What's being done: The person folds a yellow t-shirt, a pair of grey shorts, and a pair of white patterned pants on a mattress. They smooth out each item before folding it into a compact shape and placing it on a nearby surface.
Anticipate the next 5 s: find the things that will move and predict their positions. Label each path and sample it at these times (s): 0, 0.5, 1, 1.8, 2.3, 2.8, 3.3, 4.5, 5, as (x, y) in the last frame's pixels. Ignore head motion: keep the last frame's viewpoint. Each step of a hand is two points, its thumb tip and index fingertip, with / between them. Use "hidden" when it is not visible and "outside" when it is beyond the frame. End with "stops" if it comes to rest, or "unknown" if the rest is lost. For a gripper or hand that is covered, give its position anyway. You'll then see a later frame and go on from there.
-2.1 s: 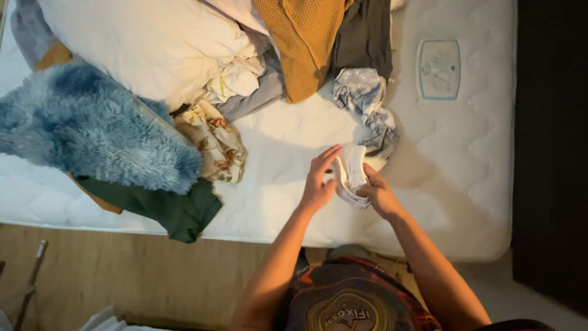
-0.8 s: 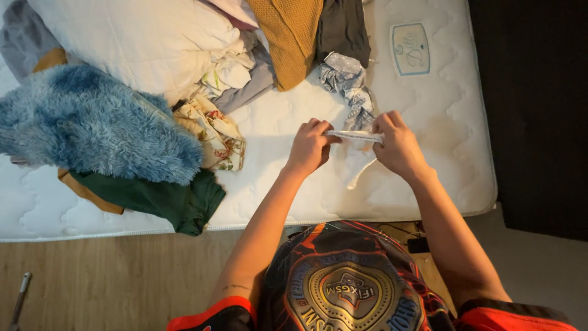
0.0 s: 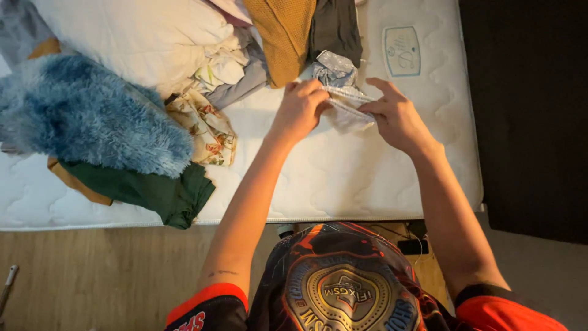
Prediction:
white pants with grey elephant pattern: (347, 99) (342, 59) (301, 102) (252, 110) (308, 143) (243, 187) (220, 202) (166, 248) (158, 254)
left hand: (331, 106)/(327, 104) (320, 22)/outside (281, 71)/(294, 65) (168, 81)/(163, 76) (134, 67)/(122, 82) (103, 174)/(90, 164) (64, 241)/(59, 224) outside outside
right hand: (377, 112)/(362, 113) (395, 13)/outside (317, 85)/(327, 73) (308, 108)/(304, 100) (395, 135)/(398, 119) (289, 174)/(279, 168) (279, 162)/(289, 173) (257, 223)/(247, 217) (268, 220)/(265, 214)

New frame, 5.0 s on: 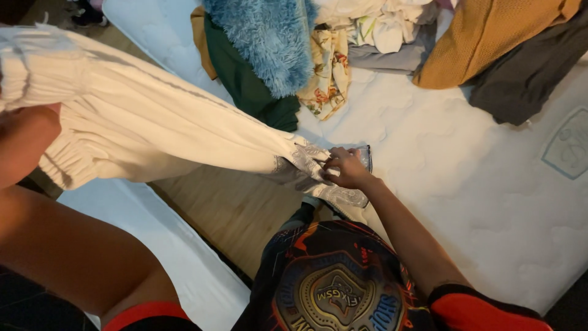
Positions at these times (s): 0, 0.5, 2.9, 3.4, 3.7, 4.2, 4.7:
white pants with grey elephant pattern: (234, 143) (254, 139) (278, 153) (279, 149) (285, 144) (426, 148) (442, 152)
left hand: (45, 113)/(66, 86) (48, 124)/(64, 138) unknown
right hand: (325, 176)/(325, 170) (391, 180)/(392, 173) (401, 198)/(406, 197) (395, 203)/(400, 199) (444, 189)/(444, 183) outside (579, 236)/(579, 235)

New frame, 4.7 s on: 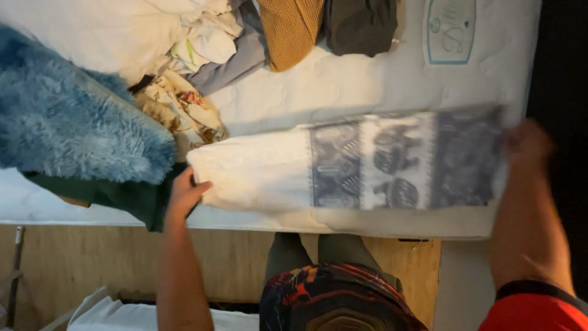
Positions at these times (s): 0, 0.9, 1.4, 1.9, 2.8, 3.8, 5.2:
white pants with grey elephant pattern: (345, 165) (342, 58) (342, 58) (342, 58) (374, 100) (355, 89) (351, 119)
left hand: (212, 187)/(204, 172) (300, 136)/(292, 114) (264, 122)/(246, 104) (321, 138)/(304, 118) (348, 137)/(341, 114) (392, 111)/(376, 100) (397, 170)/(393, 183)
right hand: (526, 128)/(525, 127) (312, 132)/(314, 107) (427, 84)/(442, 67) (349, 94)/(350, 72) (491, 110)/(497, 108) (412, 118)/(414, 111) (420, 90)/(423, 84)

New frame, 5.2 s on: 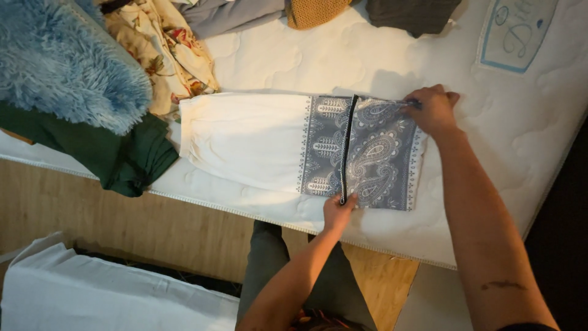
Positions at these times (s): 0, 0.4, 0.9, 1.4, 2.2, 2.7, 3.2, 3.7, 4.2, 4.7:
white pants with grey elephant pattern: (312, 147) (312, 149) (310, 142) (309, 136) (321, 121) (324, 126) (324, 128) (326, 127) (334, 121) (332, 115)
left hand: (360, 197)/(353, 210) (364, 197)/(358, 208) (384, 205)/(382, 204) (414, 206)/(416, 219) (415, 196)/(415, 201) (380, 186)/(382, 195) (370, 188)/(371, 189) (369, 185)/(367, 186) (396, 195)/(379, 192) (423, 187)/(418, 176)
right hand: (402, 111)/(407, 103) (421, 106)/(421, 104) (423, 112)/(432, 103) (442, 95)/(442, 93) (431, 78)/(435, 77) (386, 87)/(393, 78) (388, 83)/(394, 78) (388, 82)/(390, 77) (462, 60)/(464, 63) (450, 87)/(458, 75)

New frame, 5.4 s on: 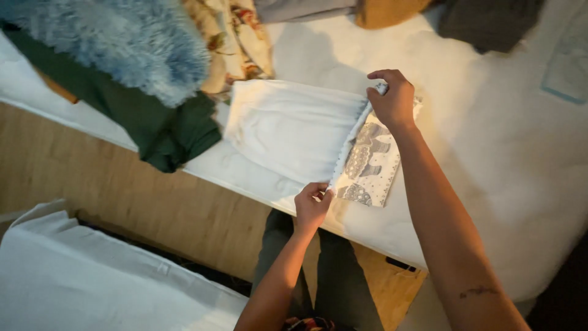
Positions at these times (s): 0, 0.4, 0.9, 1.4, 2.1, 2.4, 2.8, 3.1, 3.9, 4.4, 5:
white pants with grey elephant pattern: (326, 138) (321, 143) (321, 143) (312, 136) (329, 139) (291, 146) (267, 151) (265, 144) (282, 104) (297, 121) (312, 122)
left hand: (330, 193)/(328, 188) (309, 193)/(310, 188) (301, 190)/(298, 183) (370, 213)/(362, 187) (360, 226)/(364, 211) (272, 203)/(275, 186) (224, 187)/(226, 176) (225, 186)/(226, 174) (206, 72)/(256, 83) (266, 122)/(251, 114) (259, 129)/(253, 131)
right hand: (372, 92)/(369, 79) (348, 91)/(344, 84) (356, 91)/(352, 81) (380, 114)/(390, 101) (401, 117)/(411, 105) (339, 97)/(348, 84) (272, 89)/(271, 81) (280, 87)/(299, 79) (259, 150)/(236, 123) (333, 144)/(343, 141) (353, 155)/(362, 158)

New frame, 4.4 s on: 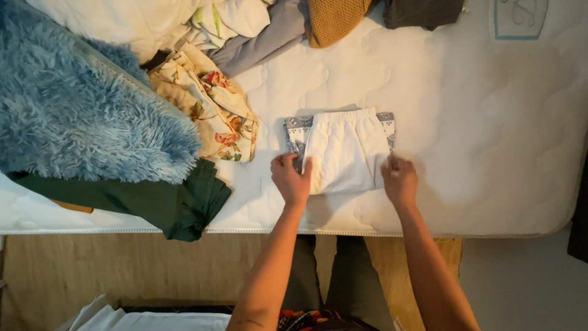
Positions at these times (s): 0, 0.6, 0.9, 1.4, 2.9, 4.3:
white pants with grey elephant pattern: (342, 152) (352, 149) (344, 145) (328, 148) (202, 324) outside
left hand: (314, 160)/(298, 156) (306, 167)/(302, 170) (308, 152)/(299, 150) (297, 123)/(290, 125) outside outside
right hand: (380, 167)/(388, 162) (396, 171)/(404, 172) (396, 146)/(402, 143) (372, 121)/(378, 122) (241, 299)/(214, 277) outside

